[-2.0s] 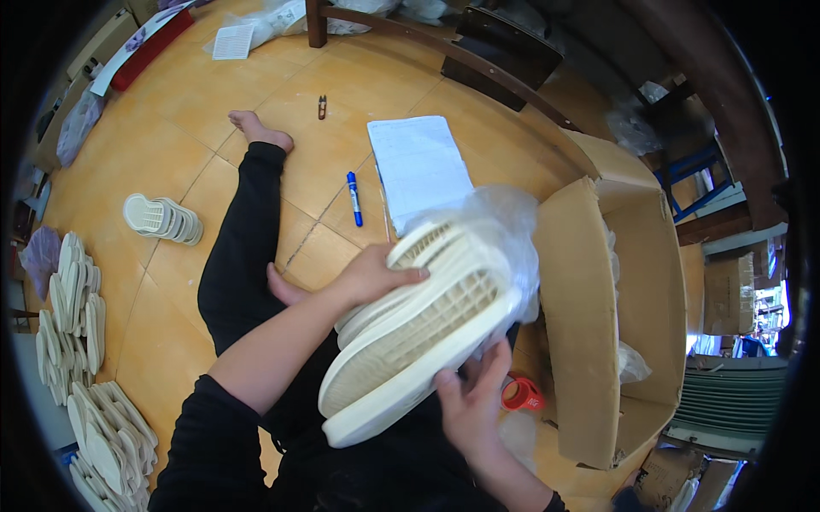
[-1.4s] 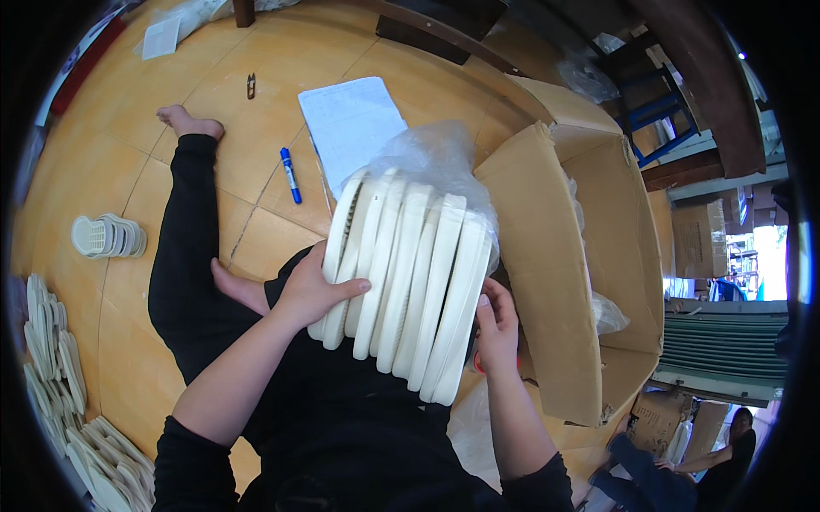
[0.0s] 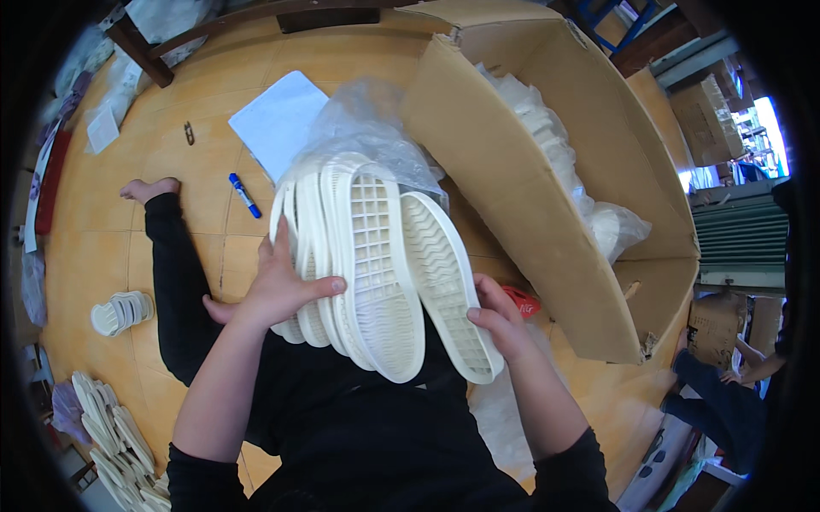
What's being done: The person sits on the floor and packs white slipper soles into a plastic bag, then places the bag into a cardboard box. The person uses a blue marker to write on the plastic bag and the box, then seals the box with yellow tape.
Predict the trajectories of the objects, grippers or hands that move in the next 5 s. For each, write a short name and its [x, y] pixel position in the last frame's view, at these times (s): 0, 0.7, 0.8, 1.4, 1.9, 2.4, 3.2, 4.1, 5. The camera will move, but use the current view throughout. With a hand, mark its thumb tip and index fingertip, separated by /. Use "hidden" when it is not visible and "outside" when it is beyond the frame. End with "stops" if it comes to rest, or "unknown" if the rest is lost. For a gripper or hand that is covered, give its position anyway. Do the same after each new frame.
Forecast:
stack of white slipper soles: [372, 269] [357, 250] [356, 251] [359, 251] [347, 249] [352, 237] [350, 242] [345, 236] [336, 235]
clear plastic bag: [365, 134] [348, 132] [346, 133] [352, 128] [354, 135] [338, 138] [342, 133] [328, 135] [318, 137]
left hand: [342, 288]/[274, 223] [361, 280]/[285, 220] [362, 279]/[286, 220] [347, 272]/[280, 226] [335, 271]/[286, 229] [352, 268]/[292, 227] [315, 278]/[283, 235] [324, 271]/[297, 234] [315, 279]/[275, 235]
right hand: [463, 310]/[455, 278] [391, 299]/[412, 217] [387, 305]/[406, 218] [422, 296]/[428, 210] [370, 304]/[381, 246] [379, 301]/[364, 258] [385, 304]/[377, 254] [347, 299]/[319, 268] [343, 297]/[322, 266]

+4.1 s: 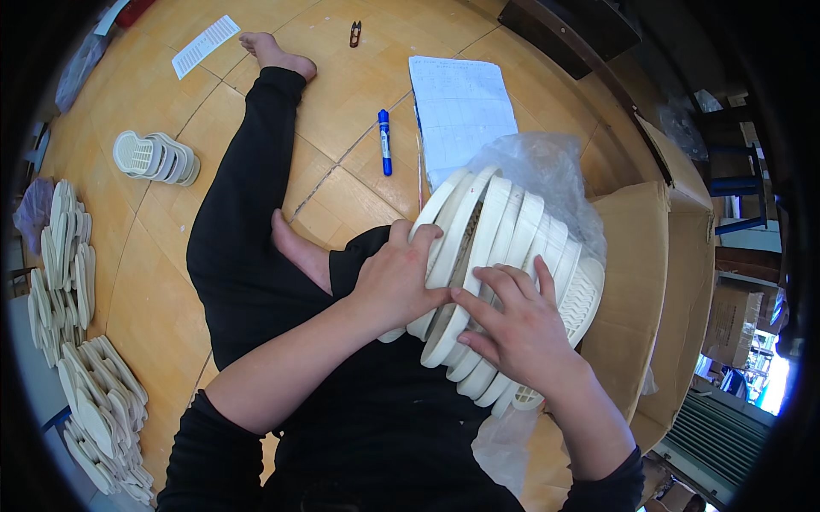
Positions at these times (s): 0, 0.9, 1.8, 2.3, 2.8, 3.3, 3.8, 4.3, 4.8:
stack of white slipper soles: [493, 279] [492, 275] [511, 283] [498, 289] [477, 288] [477, 281] [478, 284] [474, 283] [481, 287]
clear plastic bag: [545, 186] [539, 182] [537, 176] [539, 171] [531, 173] [539, 161] [552, 167] [551, 162] [547, 157]
single white slipper sole: hidden hidden [397, 236] [329, 231] [288, 257] [411, 232] hidden hidden hidden
left hand: [439, 287]/[434, 233] [428, 290]/[418, 222] [384, 255]/[385, 249] [302, 248]/[306, 234] [323, 290]/[313, 254] [397, 274]/[380, 250] [421, 259]/[416, 238] [452, 287]/[426, 230] [462, 298]/[426, 247]
right hand: [466, 337]/[460, 295] [469, 337]/[470, 298] [425, 303]/[419, 259] [439, 303]/[435, 270] [467, 306]/[447, 275] [466, 305]/[452, 272] [518, 267]/[526, 236] [507, 233]/[515, 197] [488, 205]/[490, 193]

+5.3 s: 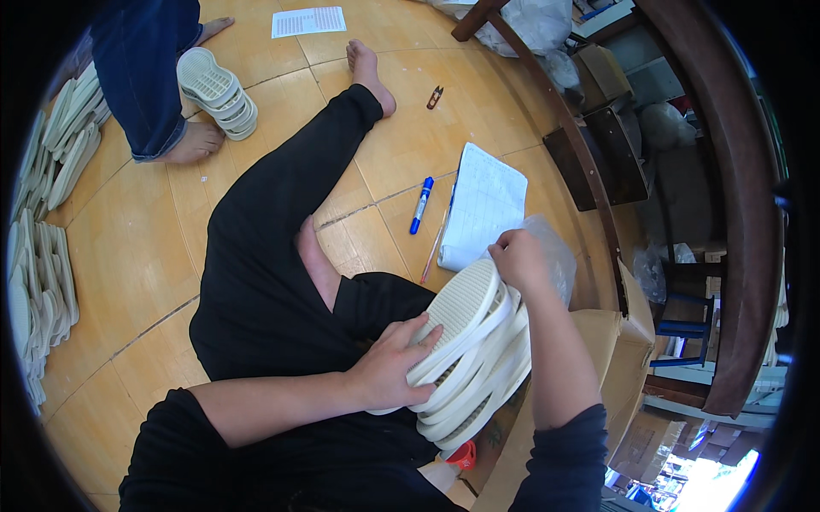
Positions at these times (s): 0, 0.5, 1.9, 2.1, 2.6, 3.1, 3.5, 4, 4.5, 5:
stack of white slipper soles: [468, 352] [467, 374] [468, 342] [468, 313] [453, 348] [449, 264] [457, 270] [444, 258] [444, 245] [412, 232]
clear plastic bag: [548, 262] [534, 261] [514, 255] [500, 245] [499, 252] [502, 191] [502, 186] [501, 187] [518, 178] [497, 167]
left hand: [429, 389]/[440, 329] [455, 374]/[459, 332] [456, 334]/[448, 291] [447, 340]/[434, 278] [429, 325]/[416, 281] [421, 244]/[416, 218] [398, 239]/[383, 210] [434, 232]/[420, 207] [443, 231]/[419, 200] [415, 218]/[401, 203]
right hand: [491, 249]/[495, 252] [463, 303]/[472, 306] [483, 410]/[499, 397] [481, 403]/[498, 396] [504, 393]/[513, 393] [477, 283]/[501, 270] [531, 291]/[525, 278] [481, 272]/[477, 273] [464, 255]/[477, 247] [454, 225]/[478, 207]

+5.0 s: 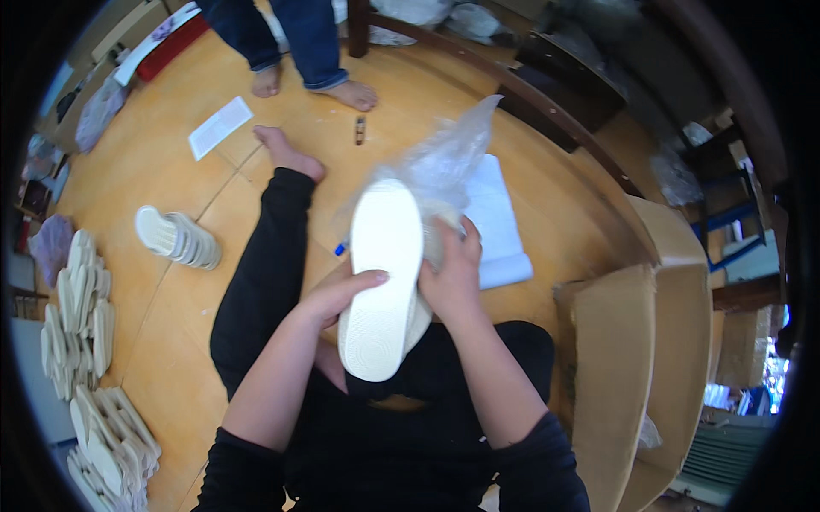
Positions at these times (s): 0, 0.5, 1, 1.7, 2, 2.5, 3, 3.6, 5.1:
stack of white slipper soles: [391, 282] [389, 281] [402, 279] [447, 274] [447, 285] [447, 280] [376, 316] [302, 378] [358, 342]
clear plastic bag: [442, 173] [437, 178] [442, 192] [482, 215] [476, 227] [481, 219] [423, 234] [285, 307] [361, 307]
left hand: [381, 272]/[374, 255] [384, 287]/[370, 236] [391, 275]/[370, 245] [413, 276]/[412, 265] [397, 273]/[388, 256] [391, 262]/[399, 257] [320, 323]/[321, 305] [255, 438]/[251, 442] [266, 337]/[273, 355]
right hand: [429, 254]/[444, 224] [479, 185]/[483, 168] [414, 316]/[405, 305] [453, 346]/[495, 299] [488, 341]/[512, 300] [483, 341]/[502, 294] [466, 404]/[453, 343] [385, 386]/[368, 374] [468, 341]/[463, 333]

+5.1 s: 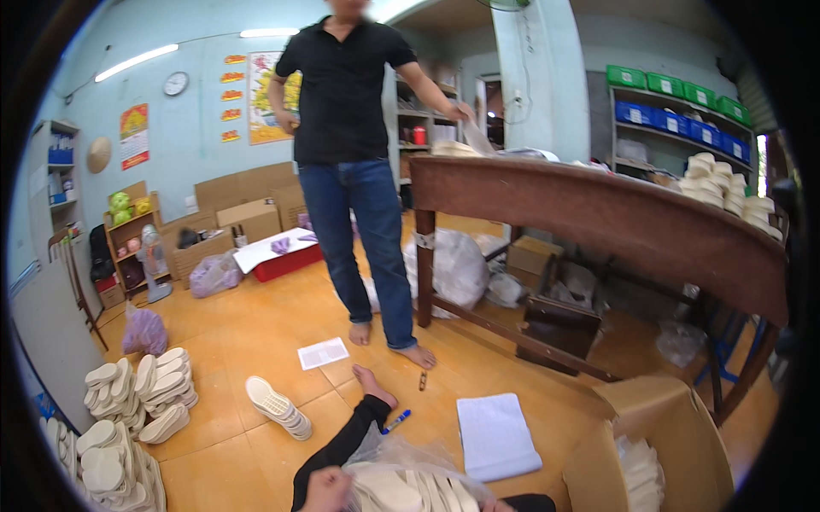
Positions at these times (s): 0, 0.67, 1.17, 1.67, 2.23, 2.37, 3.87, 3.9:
stack of white slipper soles: [404, 492] [398, 500] outside outside outside [378, 510] [407, 511] [406, 511]
clear plastic bag: [410, 471] [385, 511] outside outside outside outside outside outside
left hand: [347, 470]/[347, 482] outside [379, 489]/[353, 473] [366, 494]/[349, 470] [361, 495]/[352, 473] [349, 496]/[336, 459] [361, 497]/[355, 476] [359, 491]/[355, 475]
right hand: [482, 505]/[480, 502] outside outside outside outside [434, 507]/outside [450, 496]/[425, 504] [453, 497]/[427, 504]

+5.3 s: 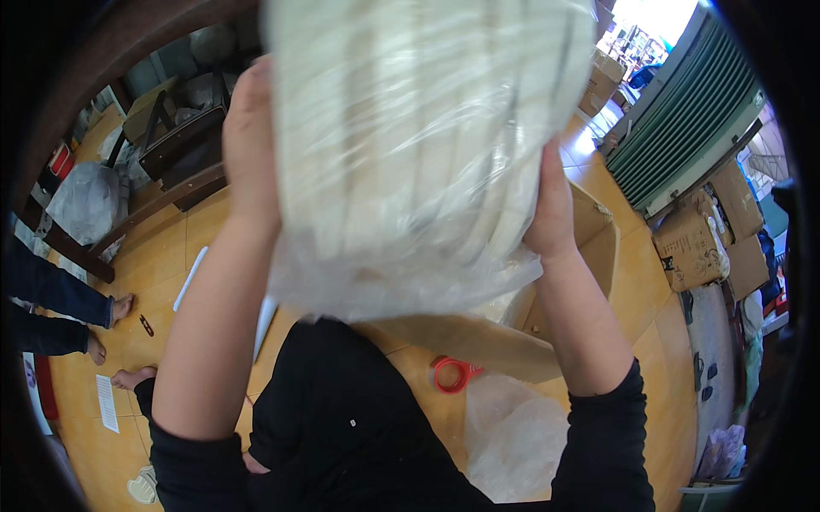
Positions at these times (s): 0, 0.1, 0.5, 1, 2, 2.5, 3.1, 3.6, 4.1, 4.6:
stack of white slipper soles: [423, 122] [457, 119] [412, 228] [383, 213] stops
clear plastic bag: [420, 160] [444, 143] [405, 233] [373, 218] stops
blue marker: [169, 384] [169, 384] [169, 384] [169, 384] [177, 371] [267, 386] [441, 191] [434, 206] [437, 210] [430, 212]
small blue marker cap: hidden hidden hidden hidden hidden [287, 416] [286, 428] [282, 444] stops
left hand: [254, 78]/[294, 75] [342, 63]/[349, 77] [342, 241]/[345, 233] [207, 463]/[185, 453] outside [304, 422]/[294, 422] [293, 429]/[293, 442] [287, 440]/[289, 457] [282, 441]/[289, 458] [279, 443]/[288, 460]
right hand: [540, 137]/[493, 123] [548, 149]/[508, 139] [432, 300]/[454, 298] [393, 398]/[401, 372] [191, 384]/[190, 375] [276, 404]/[279, 399] [426, 200]/[430, 197] [423, 220]/[427, 217] [427, 224]/[432, 220] [421, 227]/[428, 223]

